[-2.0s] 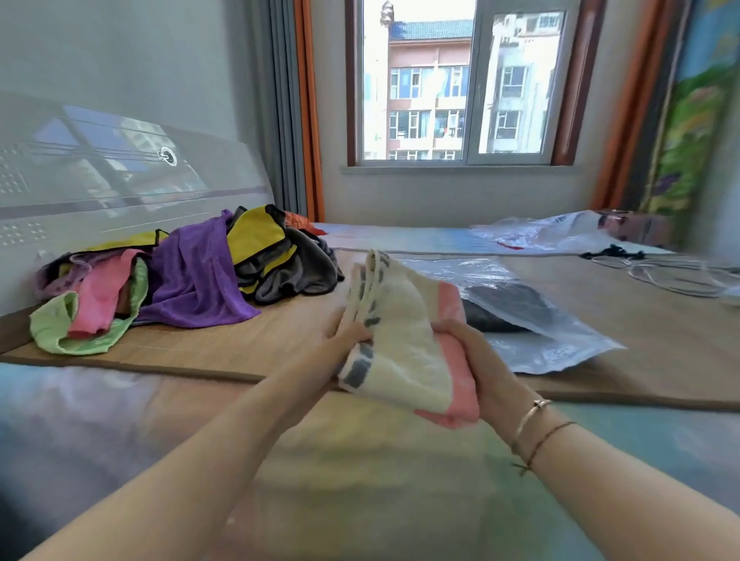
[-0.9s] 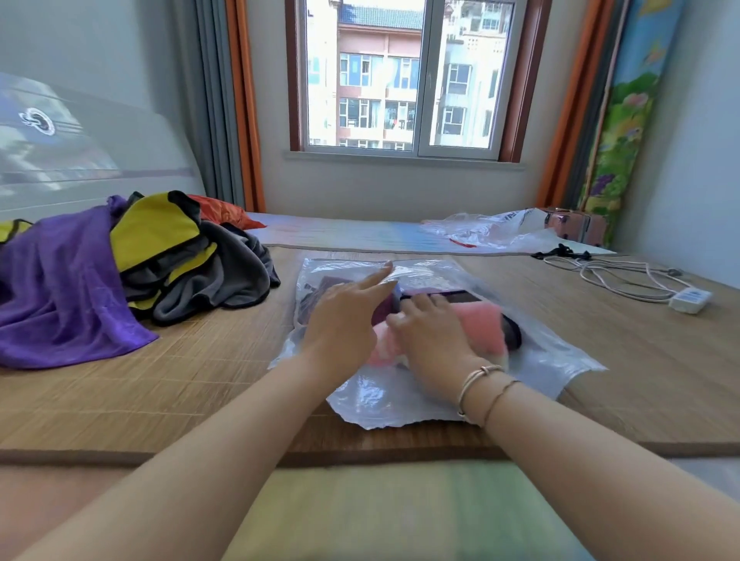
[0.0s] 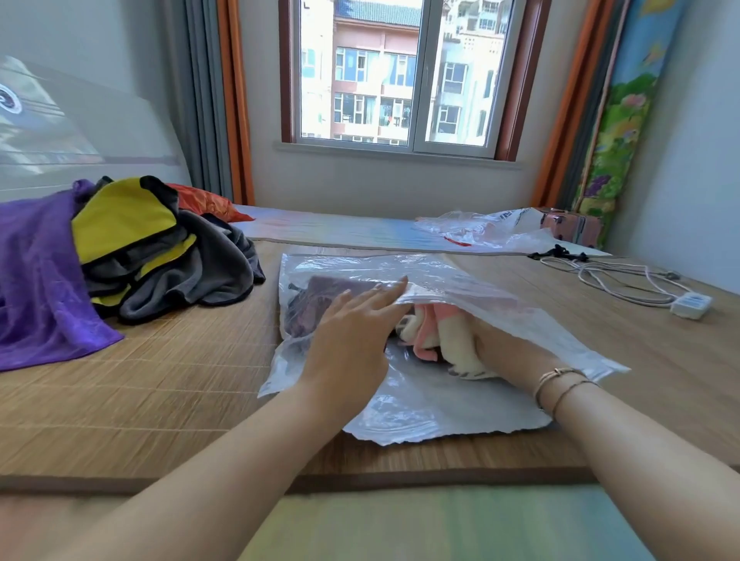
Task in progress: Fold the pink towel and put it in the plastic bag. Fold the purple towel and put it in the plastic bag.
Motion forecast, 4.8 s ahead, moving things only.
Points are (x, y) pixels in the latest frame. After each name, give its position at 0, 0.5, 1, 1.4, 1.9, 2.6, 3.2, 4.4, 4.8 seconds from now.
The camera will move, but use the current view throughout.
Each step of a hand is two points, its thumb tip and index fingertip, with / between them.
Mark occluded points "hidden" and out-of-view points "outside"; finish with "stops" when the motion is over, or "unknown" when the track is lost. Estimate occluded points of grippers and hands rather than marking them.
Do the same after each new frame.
cream towel with pink trim: (438, 335) (436, 339) (440, 333) (421, 347) (446, 329) (440, 332) (445, 333) (452, 295) (452, 295)
clear plastic zip bag: (422, 345) (432, 341) (435, 343) (435, 343) (435, 343) (435, 343) (427, 349) (434, 297) (434, 297)
left hand: (361, 331)/(415, 281) (404, 429)/(424, 408) (449, 328)/(444, 329) (416, 339)/(424, 350) (449, 317)/(463, 321) (422, 318)/(470, 342) (436, 396)/(404, 365) (110, 446)/(142, 420) outside

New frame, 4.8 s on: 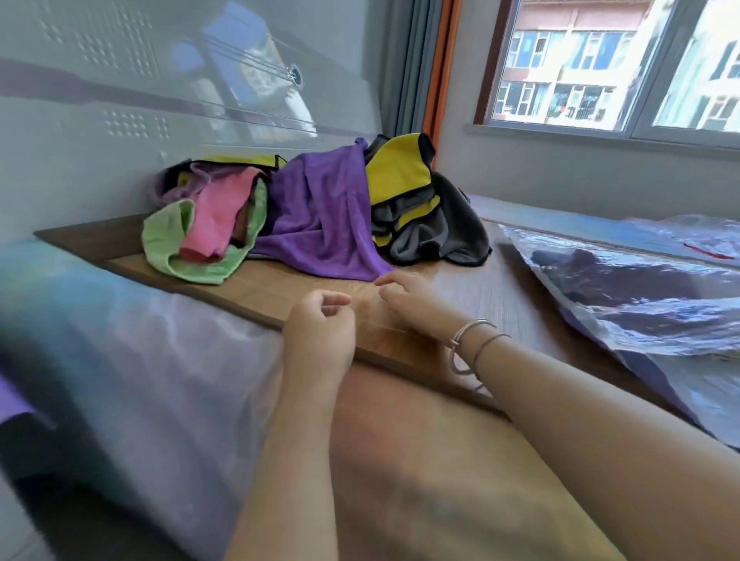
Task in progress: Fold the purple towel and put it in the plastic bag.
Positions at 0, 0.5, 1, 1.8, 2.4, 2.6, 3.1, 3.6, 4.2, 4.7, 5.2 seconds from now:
purple towel: (324, 214) (330, 214) (381, 278) (406, 363) (400, 369) (399, 368) (387, 370) (360, 370) (452, 459) (427, 453) (424, 464)
left hand: (341, 307)/(351, 297) (352, 320)/(359, 302) (486, 395)/(469, 351) (631, 469)/(599, 411) (517, 397)/(555, 411) (543, 412)/(559, 410) (505, 346)/(534, 390) (364, 363)/(389, 362) (442, 371)/(443, 386) (405, 366)/(407, 386) (418, 357)/(408, 353)
right hand: (383, 290)/(371, 286) (404, 267)/(384, 283) (602, 383)/(592, 366) (617, 424)/(624, 430) (563, 490)/(554, 417) (541, 521)/(527, 405) (501, 457)/(498, 407) (479, 393)/(470, 375) (658, 437)/(658, 473) (521, 360)/(508, 341) (469, 369)/(453, 371)

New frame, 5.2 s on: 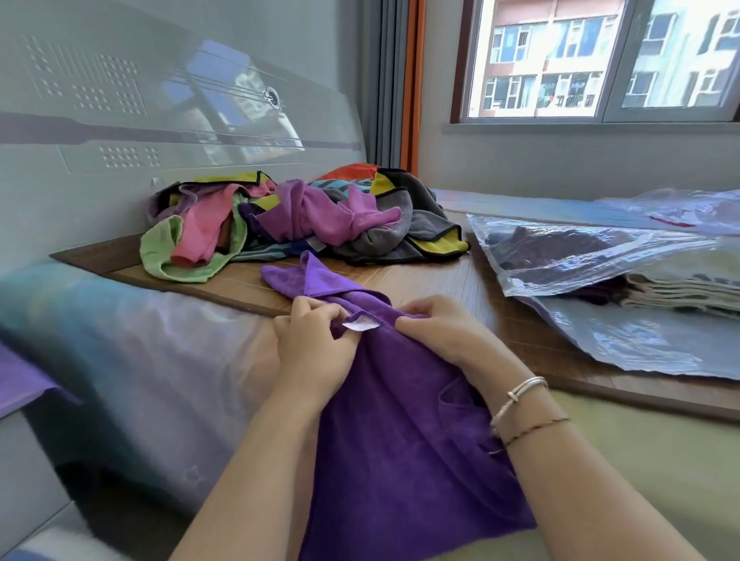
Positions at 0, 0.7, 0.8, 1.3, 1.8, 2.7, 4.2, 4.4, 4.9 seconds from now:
purple towel: (399, 428) (514, 474) (532, 481) (512, 493) (525, 496) (543, 502) (524, 339) (504, 308) (413, 369)
left hand: (356, 318)/(351, 317) (486, 345)/(497, 348) (522, 343)/(528, 341) (514, 317)/(521, 304) (564, 350)/(522, 296) (585, 341)/(572, 335) (390, 226)/(388, 220) (374, 166)/(349, 150) (278, 275)/(263, 261)
right hand: (396, 323)/(385, 327) (633, 366)/(620, 366) (669, 339)/(649, 341) (553, 448)/(572, 429) (555, 361)/(573, 361) (589, 336)/(615, 343) outside outside (527, 156)/(512, 158)

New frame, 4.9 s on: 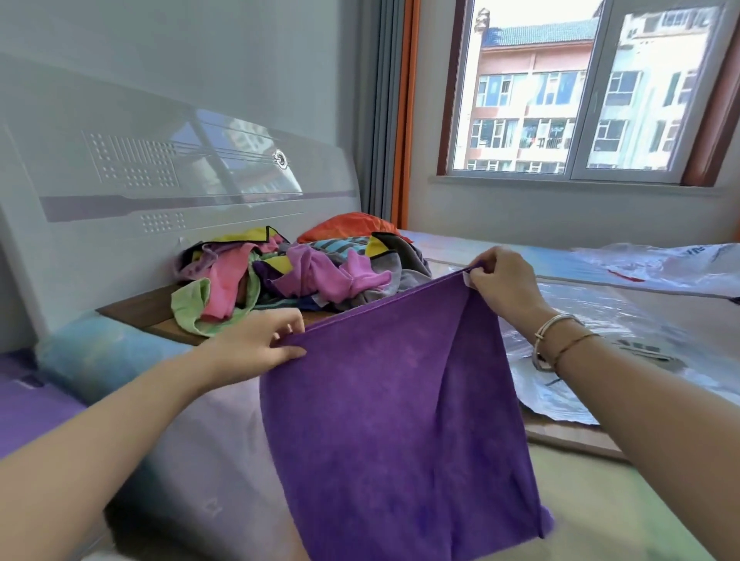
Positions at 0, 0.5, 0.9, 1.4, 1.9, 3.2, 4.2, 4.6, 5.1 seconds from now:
purple towel: (399, 422) (357, 377) (348, 328) (351, 351) (350, 355) (351, 380) (351, 376) (351, 370) (396, 364)
left hand: (306, 352)/(297, 344) (268, 299)/(256, 303) (271, 241)/(277, 237) (300, 345)/(305, 350) (296, 399)/(310, 362) (358, 356)/(346, 337) (302, 331)/(292, 323) (354, 353)/(355, 345) (428, 360)/(431, 346)
right hand: (479, 269)/(469, 268) (459, 253)/(451, 246) (435, 246)/(435, 228) (438, 301)/(434, 310) (419, 347)/(436, 333) (409, 340)/(418, 349) (425, 338)/(432, 328) (419, 351)/(433, 348) (460, 313)/(464, 307)

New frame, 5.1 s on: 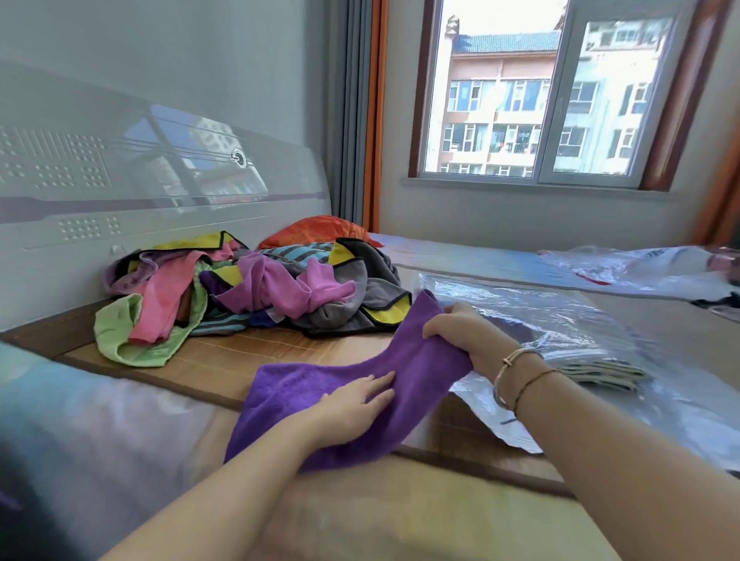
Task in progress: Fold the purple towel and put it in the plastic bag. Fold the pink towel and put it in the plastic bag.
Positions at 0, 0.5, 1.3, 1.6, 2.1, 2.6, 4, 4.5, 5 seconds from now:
purple towel: (353, 393) (308, 421) (349, 386) (491, 415) (596, 457) (547, 432) (498, 352) (496, 360) (496, 360)
clear plastic zip bag: (567, 359) (567, 359) (567, 359) (567, 359) (567, 359) (565, 365) (558, 378) (556, 358) (548, 345)
left hand: (390, 389)/(394, 369) (248, 380)/(255, 403) (341, 347)/(324, 349) (460, 371)/(472, 359) (527, 410)/(520, 373) (506, 338)/(499, 351) (451, 362)/(468, 336) (443, 406)/(429, 373) (271, 377)/(277, 357)
right hand: (424, 334)/(429, 325) (277, 353)/(294, 343) (375, 359)/(372, 324) (560, 387)/(543, 369) (633, 421)/(623, 406) (532, 380)/(509, 351) (452, 370)/(463, 368) (483, 434)/(486, 414) (319, 395)/(321, 380)

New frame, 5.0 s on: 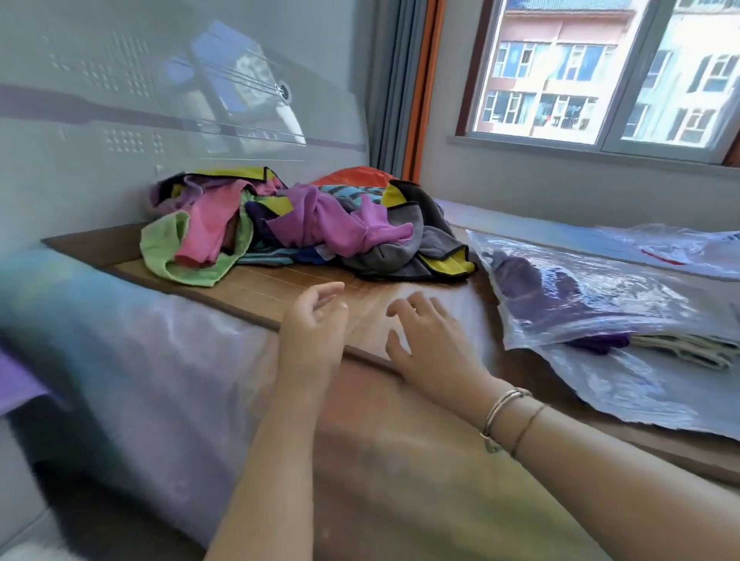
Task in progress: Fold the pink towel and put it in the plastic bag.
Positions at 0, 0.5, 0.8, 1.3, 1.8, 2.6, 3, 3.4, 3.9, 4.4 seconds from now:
orchid pink towel: (335, 222) (331, 222) (334, 240) (379, 338) (380, 348) (405, 397) (413, 405) (415, 414) (416, 416) (411, 419)
left hand: (341, 303)/(348, 282) (323, 305)/(329, 290) (356, 302)/(352, 290) (377, 343)/(312, 328) (341, 363)/(345, 356) (434, 405)/(441, 391) (423, 381)/(416, 362) (459, 383)/(459, 385) (475, 420)/(472, 410) (493, 415)/(481, 407)
right hand: (391, 331)/(391, 317) (354, 246)/(350, 246) (375, 266)/(369, 284) (480, 374)/(457, 421) (405, 359)/(397, 346) (473, 443)/(503, 435) (505, 397)/(539, 425) (474, 423)/(490, 421) (492, 410)/(502, 420) (489, 427)/(472, 416)

